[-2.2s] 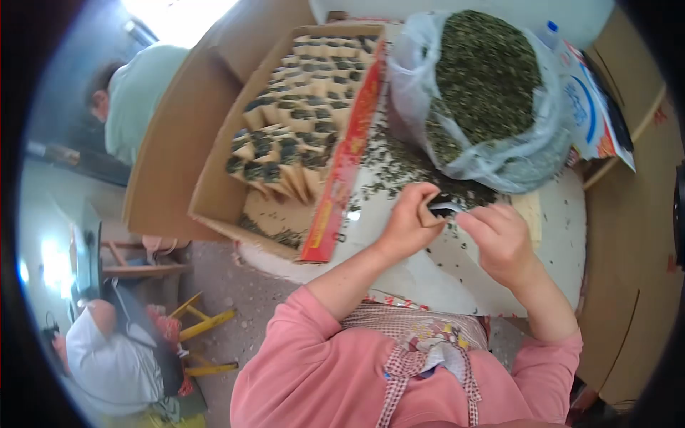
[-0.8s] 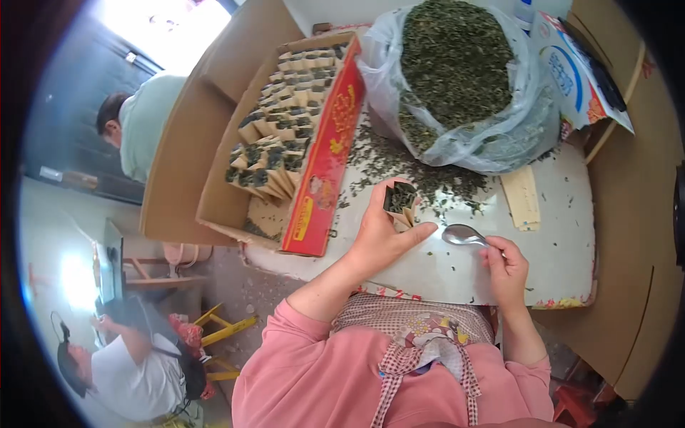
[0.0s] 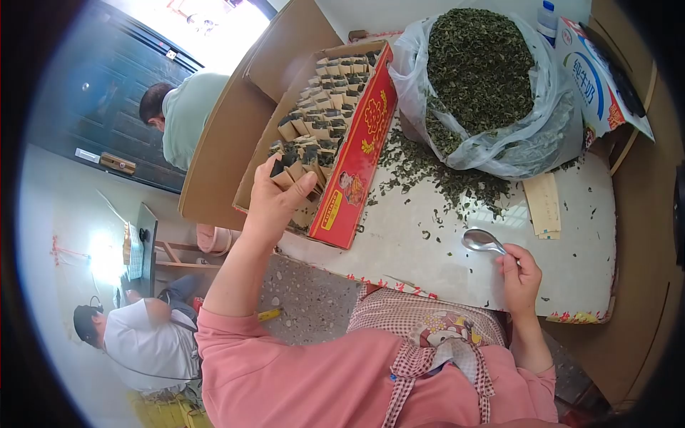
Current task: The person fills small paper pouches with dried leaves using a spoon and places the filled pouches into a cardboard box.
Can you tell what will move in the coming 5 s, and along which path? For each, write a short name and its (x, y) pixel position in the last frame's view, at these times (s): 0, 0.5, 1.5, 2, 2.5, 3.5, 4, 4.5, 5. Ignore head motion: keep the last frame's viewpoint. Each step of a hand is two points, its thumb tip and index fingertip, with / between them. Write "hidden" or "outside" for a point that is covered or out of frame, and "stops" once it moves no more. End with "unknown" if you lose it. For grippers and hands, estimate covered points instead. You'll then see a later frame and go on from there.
metal spoon: (492, 244) (493, 247) (486, 245) (496, 239) (491, 240) (489, 235) (489, 235) (485, 234) (482, 233)
small brown paper pouch: (287, 175) (301, 180) (303, 184) hidden hidden hidden hidden hidden hidden
small brown paper pouch: (543, 204) (543, 204) (543, 204) (543, 204) (543, 204) (536, 197) (544, 201) (468, 222) (436, 196)
left hand: (313, 175)/(300, 156) (327, 181)/(308, 168) (314, 191)/(308, 172) (394, 251)/(401, 235) (562, 392)/(563, 328) (461, 289)/(479, 258) (475, 256)/(482, 239) (490, 244)/(484, 206) (448, 210)/(435, 174)

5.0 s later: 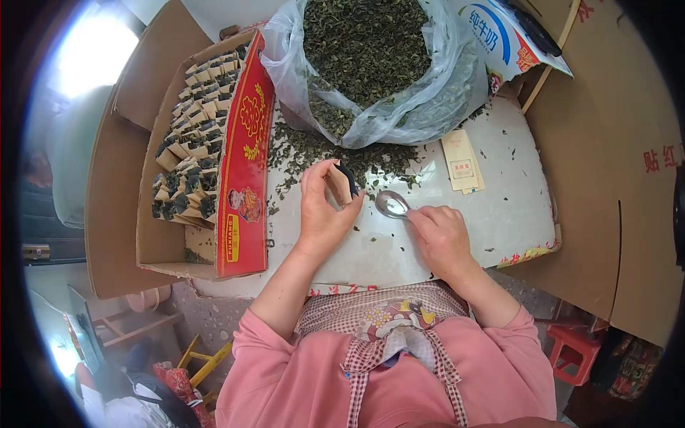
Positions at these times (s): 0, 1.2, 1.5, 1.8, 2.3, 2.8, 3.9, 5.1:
metal spoon: (404, 211) (383, 187) (375, 188) (371, 184) (391, 90) (358, 90) (375, 140) (374, 106)
small brown paper pouch: (340, 184) (358, 191) (355, 192) (347, 191) (344, 187) stops
left hand: (357, 196)/(333, 161) (349, 201)/(344, 170) (349, 200)/(344, 174) (354, 199)/(341, 174) (354, 197)/(334, 172) (353, 194)/(332, 168) stops
right hand: (419, 230)/(412, 213) (403, 202)/(396, 192) (389, 189)/(390, 187) (388, 177)/(387, 181) (411, 92)/(414, 92) (371, 85)/(373, 83) (407, 147)/(403, 141) (409, 111)/(406, 108)

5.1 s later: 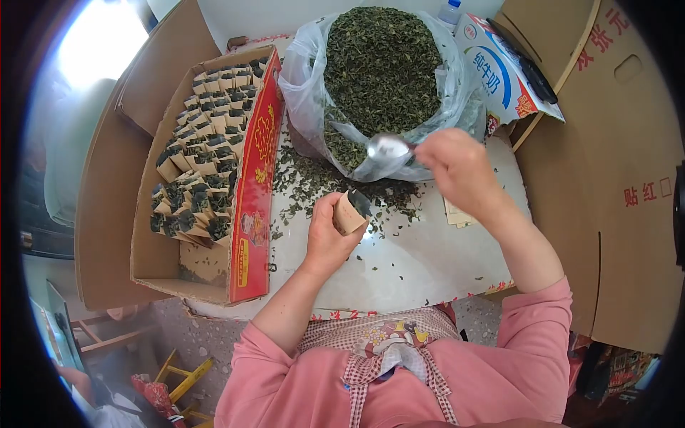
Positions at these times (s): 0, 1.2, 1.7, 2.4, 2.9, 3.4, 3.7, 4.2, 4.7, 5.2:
metal spoon: (402, 151) (389, 123) (392, 190) (376, 187) (390, 174) (374, 132) (377, 122) (392, 161) (387, 187) (370, 198)
right hand: (427, 156)/(425, 152) (406, 129)/(402, 123) (415, 193)/(410, 189) (406, 220)/(400, 207) (419, 188)/(415, 182) (385, 129)/(384, 125) (389, 120)/(388, 118) (417, 168)/(414, 163) (419, 206)/(408, 200) (400, 233)/(390, 218)

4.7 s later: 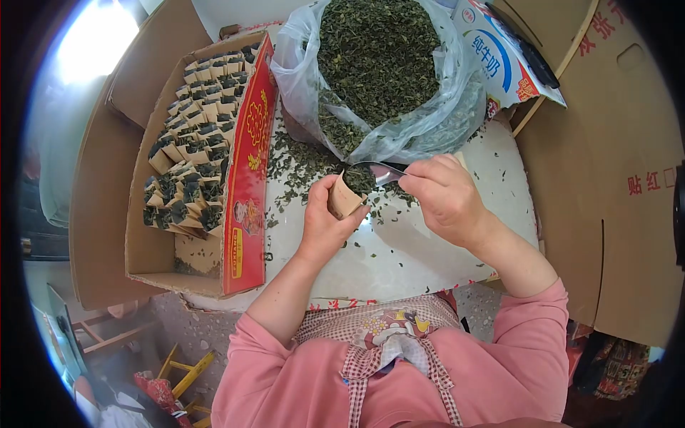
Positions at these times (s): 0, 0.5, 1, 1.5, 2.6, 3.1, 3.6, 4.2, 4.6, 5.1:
metal spoon: (385, 170) (366, 181) (370, 189) (422, 212) (421, 226) stops
small brown paper pouch: (345, 199) (344, 201) (345, 205) (336, 213) (165, 242) (181, 236) (188, 235) hidden hidden hidden
right hand: (418, 189)/(407, 183) (399, 218)/(389, 202) (401, 225)/(391, 209) (437, 218)/(437, 215) (437, 231)/(435, 227) (437, 234)/(437, 230) (434, 238)/(433, 232) (452, 203)/(467, 178) (449, 193)/(463, 173) (467, 207)/(479, 182)

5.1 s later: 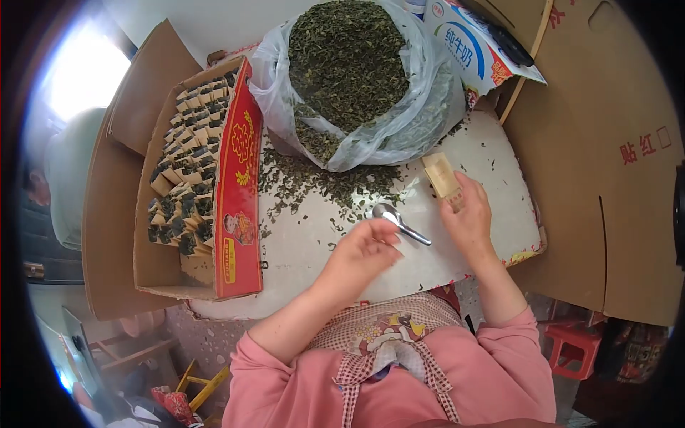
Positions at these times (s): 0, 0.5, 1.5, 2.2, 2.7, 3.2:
metal spoon: (399, 224) (399, 224) (392, 213) (373, 208) (358, 208) (343, 193)
small brown paper pouch: (442, 178) (393, 208) (332, 208) (347, 214) (336, 213) (328, 212)
left hand: (396, 253)/(393, 230) (411, 239)/(385, 200) (346, 217)/(324, 187) (348, 222)/(338, 192) (340, 219)/(331, 196) (340, 213)/(319, 195)
right hand: (451, 200)/(459, 173) (406, 229)/(408, 218) (408, 229)/(406, 222) (398, 224)/(385, 215) (367, 213)/(367, 212) (351, 184)/(359, 190)

